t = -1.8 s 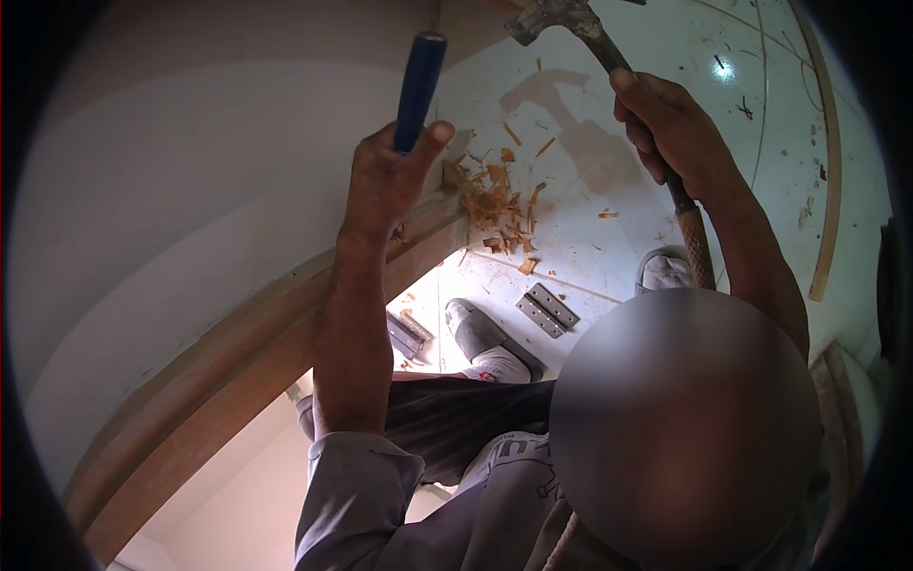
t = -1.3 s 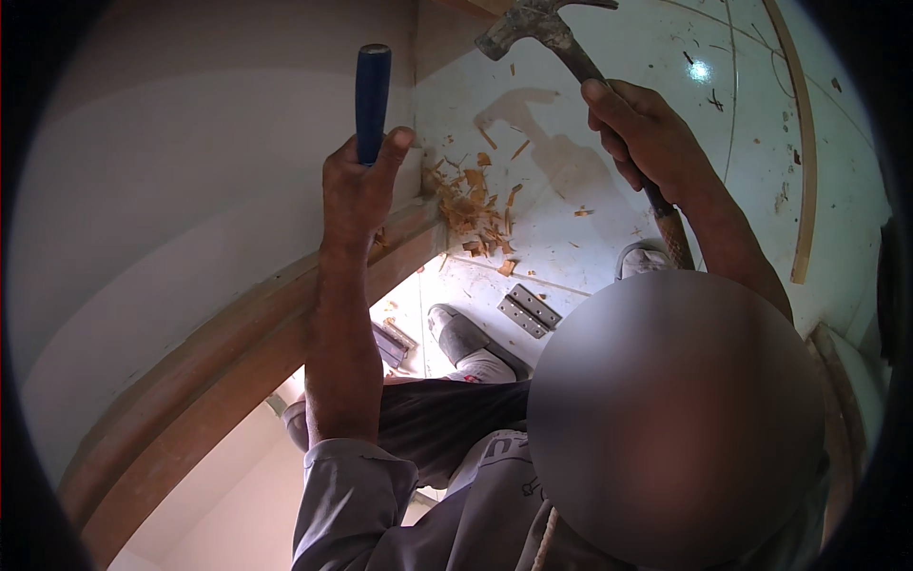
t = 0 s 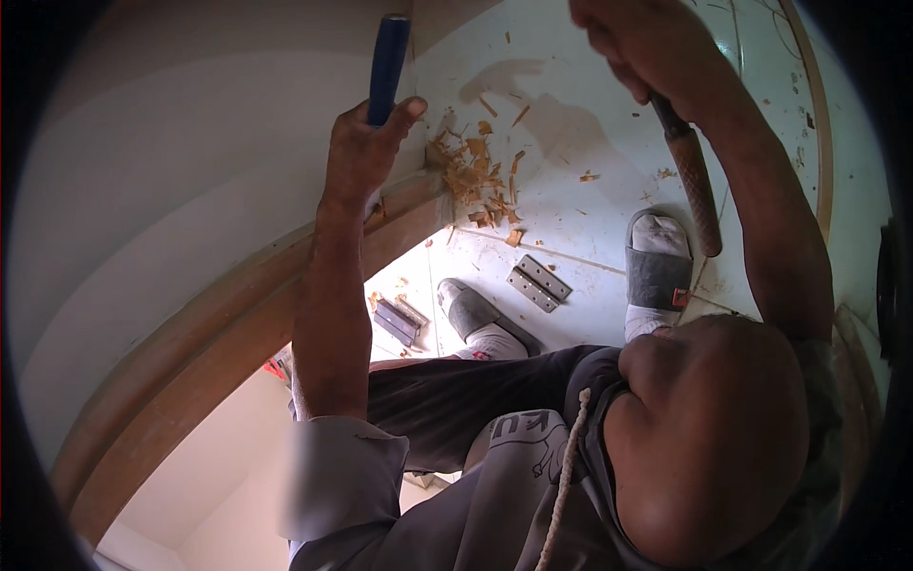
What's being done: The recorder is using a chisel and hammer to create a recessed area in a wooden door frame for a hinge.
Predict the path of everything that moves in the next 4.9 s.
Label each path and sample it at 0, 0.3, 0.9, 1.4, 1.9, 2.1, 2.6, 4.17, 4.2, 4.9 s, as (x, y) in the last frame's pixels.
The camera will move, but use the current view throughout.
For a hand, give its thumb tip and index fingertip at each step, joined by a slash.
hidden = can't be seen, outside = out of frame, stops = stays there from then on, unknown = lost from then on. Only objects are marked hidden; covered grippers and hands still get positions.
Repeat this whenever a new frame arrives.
blue-handled chisel: (378, 120) (380, 122) (369, 109) (376, 105) (387, 105) (448, 112) (522, 160) (493, 178) (492, 178) (470, 159)
claw hammer: (656, 100) (645, 101) (622, 85) (624, 92) (624, 96) (632, 88) (621, 95) (599, 139) (599, 140) (712, 186)
left hand: (423, 101)/(401, 136) (425, 108)/(398, 136) (414, 86)/(389, 119) (421, 84)/(397, 120) (437, 87)/(409, 116) (496, 102)/(475, 105) (548, 156)/(526, 145) (509, 188)/(505, 175) (509, 189)/(505, 176) (491, 163)/(477, 158)
right hand: (570, 5)/(598, 51) (554, 3)/(580, 49) (570, 38)/(583, 85) (570, 62)/(581, 82) (574, 67)/(587, 90) (579, 69)/(596, 97) (592, 75)/(584, 104) (565, 134)/(580, 148) (566, 135)/(580, 148) (682, 186)/(692, 208)

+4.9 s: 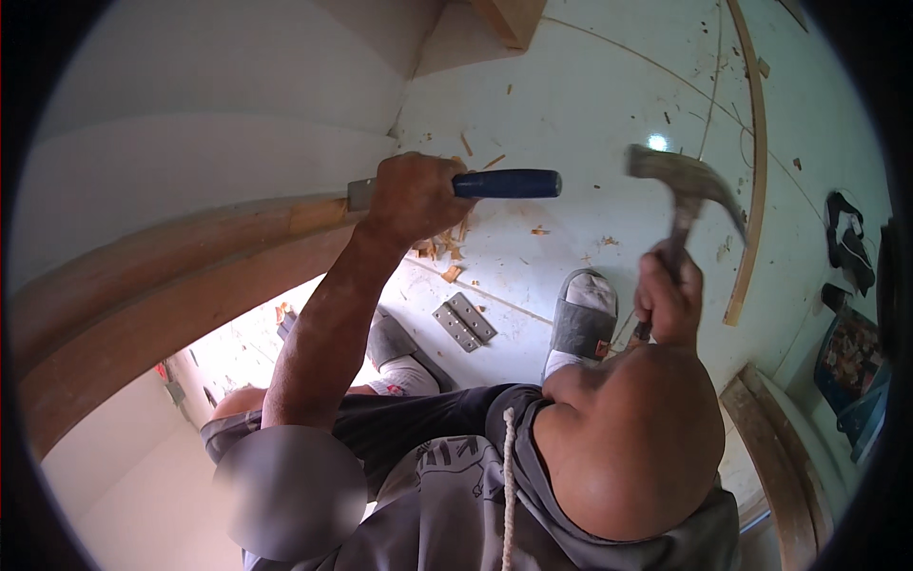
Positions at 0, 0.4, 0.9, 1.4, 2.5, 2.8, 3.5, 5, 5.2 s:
blue-handled chisel: (454, 186) (457, 188) (454, 217) (452, 235) (478, 216) (303, 203) (409, 299) (317, 195) (306, 188)
claw hammer: (671, 257) (699, 250) (629, 281) (641, 265) (610, 276) (612, 261) (603, 223) (543, 402) (479, 415)
left hand: (472, 195)/(460, 186) (475, 196)/(461, 185) (466, 214)/(466, 204) (469, 240)/(467, 231) (483, 233)/(480, 210) (363, 168)/(351, 211) (446, 313)/(416, 298) (374, 182)/(348, 200) (362, 169)/(339, 197)
right hand: (646, 253)/(648, 272) (663, 245)/(665, 260) (605, 284)/(618, 301) (616, 264)/(624, 278) (592, 284)/(596, 291) (597, 266)/(603, 274) (572, 234)/(591, 234) (508, 434)/(500, 379) (464, 478)/(462, 362)

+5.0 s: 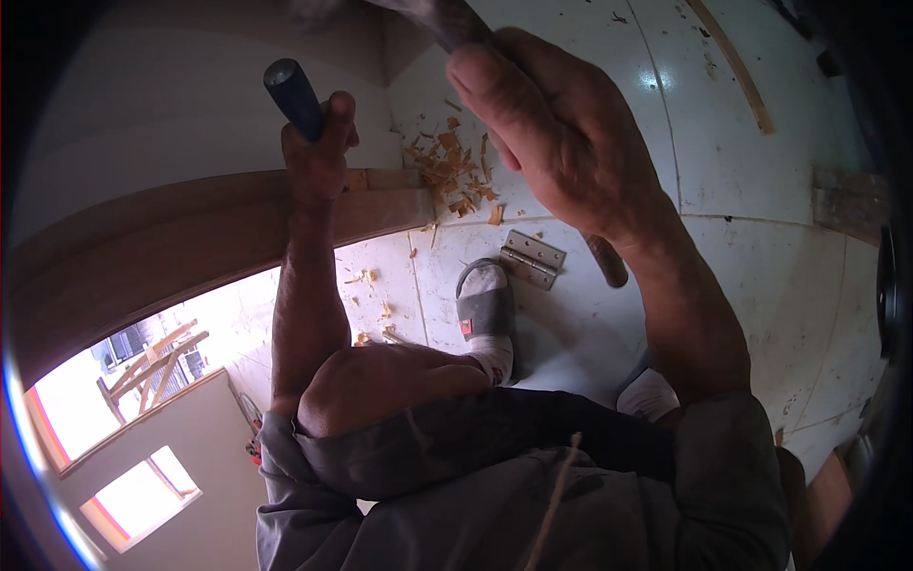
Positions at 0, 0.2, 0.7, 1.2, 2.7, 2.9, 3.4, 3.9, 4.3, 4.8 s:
blue-handled chisel: (314, 131) (306, 135) (300, 137) (307, 139) hidden hidden (267, 148) (282, 150) (252, 137) (276, 145)
claw hammer: (492, 64) (390, 39) (352, 54) (350, 43) (340, 35) (367, 84) outside (313, 68) (254, 6) (230, 54)
left hand: (346, 93)/(344, 140) (339, 97)/(338, 142) (340, 109)/(334, 142) (349, 116)/(344, 146) unknown
right hand: (450, 67)/(472, 110) (387, 65)/(398, 70) (362, 85)/(352, 82) (342, 93)/(410, 93) (324, 109)/(301, 61) (379, 133)/(372, 101) (295, 78)/(288, 26) (337, 138)/(380, 101) (243, 108)/(375, 61) (259, 63)/(345, 12)

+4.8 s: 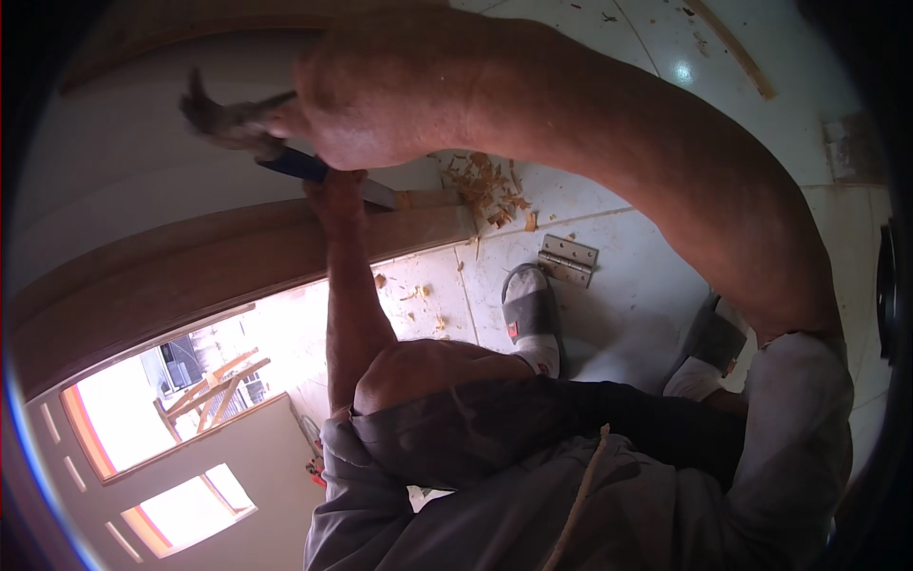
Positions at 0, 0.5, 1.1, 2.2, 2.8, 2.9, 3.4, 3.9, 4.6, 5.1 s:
blue-handled chisel: (325, 174) (334, 171) (351, 177) (354, 172) (325, 183) (334, 181) (321, 175) (309, 170) (349, 174) (334, 184)
claw hammer: (285, 108) (294, 75) (316, 72) (363, 104) (291, 112) (339, 109) (261, 134) (270, 80) (337, 84) (323, 98)
left hand: (347, 142)/(339, 146) (358, 143)/(358, 147) (372, 164)/(379, 155) (379, 150)/(371, 139) (354, 184)/(358, 169) (357, 188)/(361, 166) (351, 166)/(336, 155) (374, 154)/(350, 143) (379, 154)/(376, 144) (404, 299)/(424, 299)
right hand: (307, 115)/(357, 71) (370, 107)/(400, 49) (368, 127)/(404, 65) (384, 136)/(423, 139) (325, 161)/(359, 147) (348, 149)/(403, 143) (282, 196)/(372, 174) (331, 167)/(377, 145) (369, 155)/(386, 131) (358, 151)/(413, 146)

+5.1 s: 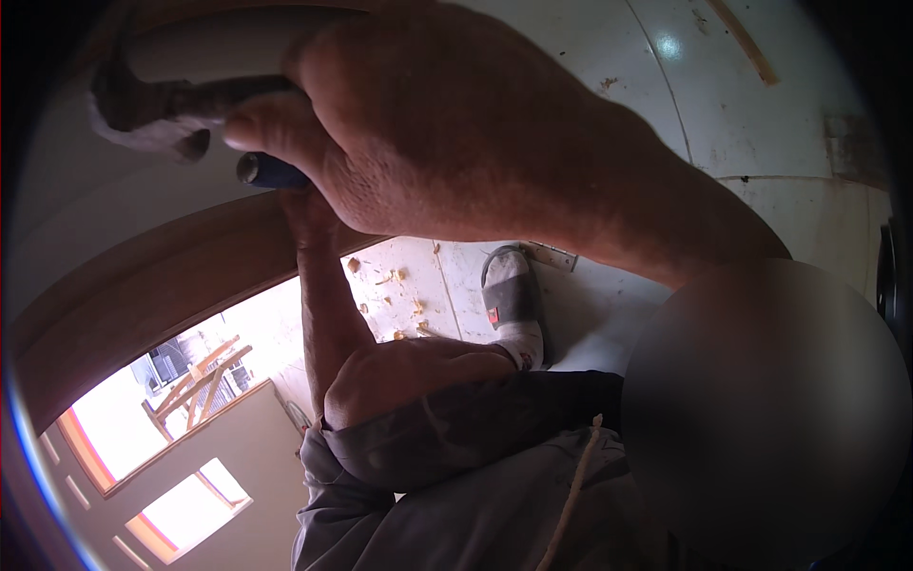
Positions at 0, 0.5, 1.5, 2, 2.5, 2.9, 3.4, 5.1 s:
blue-handled chisel: (297, 176) (288, 172) (319, 172) (306, 173) (297, 172) (302, 179) (312, 173) (320, 178)
claw hammer: (257, 94) (247, 98) (284, 107) (270, 120) (246, 126) (292, 111) (267, 106) (314, 81)
left hand: (378, 295)/(399, 292) (482, 407)/(482, 365) (342, 147)/(344, 142) (326, 161)/(330, 152) (327, 156)/(320, 145) (337, 163)/(333, 140) (336, 147)/(325, 140) (339, 132)/(334, 133)
right hand: (300, 154)/(369, 139) (274, 190)/(328, 168) (375, 175)/(406, 147) (305, 199)/(344, 160) (275, 193)/(339, 184) (292, 138)/(338, 131) (339, 173)/(374, 174) (325, 146)/(394, 139)

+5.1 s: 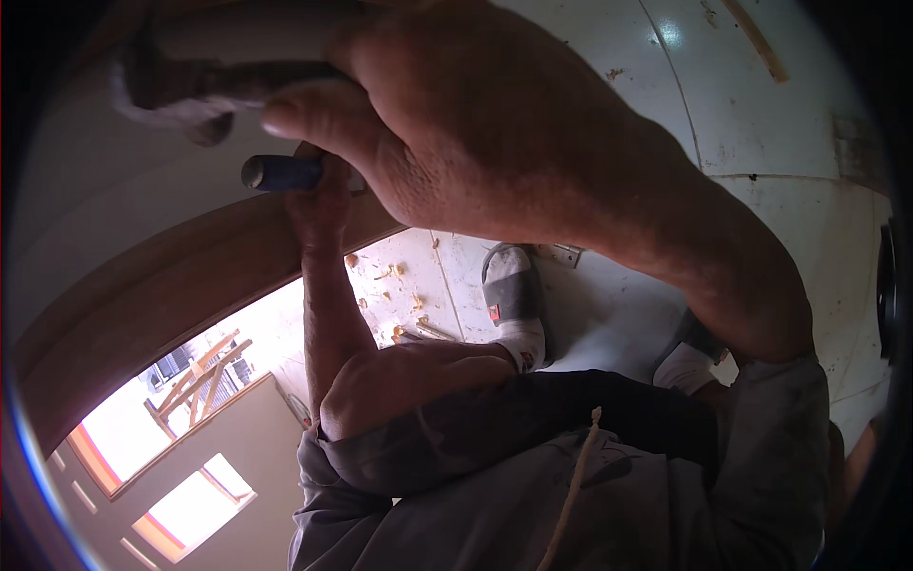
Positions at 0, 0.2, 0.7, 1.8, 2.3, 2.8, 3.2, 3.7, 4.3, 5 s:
blue-handled chisel: (312, 174) (303, 181) hidden (318, 178) (281, 179) (313, 173) (420, 132) (414, 132) (491, 194) (504, 211)
claw hammer: (292, 80) (268, 115) (262, 119) (313, 106) (307, 118) (384, 68) (570, 39) (613, 78) (544, 180) (527, 177)
left hand: (331, 126)/(326, 126) (331, 121)/(326, 121) (333, 132)/(331, 130) (336, 133)/(335, 129) (334, 139)/(334, 134) (338, 145)/(338, 141) (430, 125)/(430, 114) (455, 124)/(463, 120) (522, 193)/(505, 184) (536, 242)/(537, 227)
right hand: (307, 155)/(387, 141) (313, 162)/(384, 120) (282, 173)/(375, 152) (339, 158)/(405, 138) (327, 179)/(407, 145) (386, 127)/(433, 129) (512, 16)/(543, 58) (574, 48)/(594, 71) (527, 176)/(521, 166) (535, 255)/(551, 260)

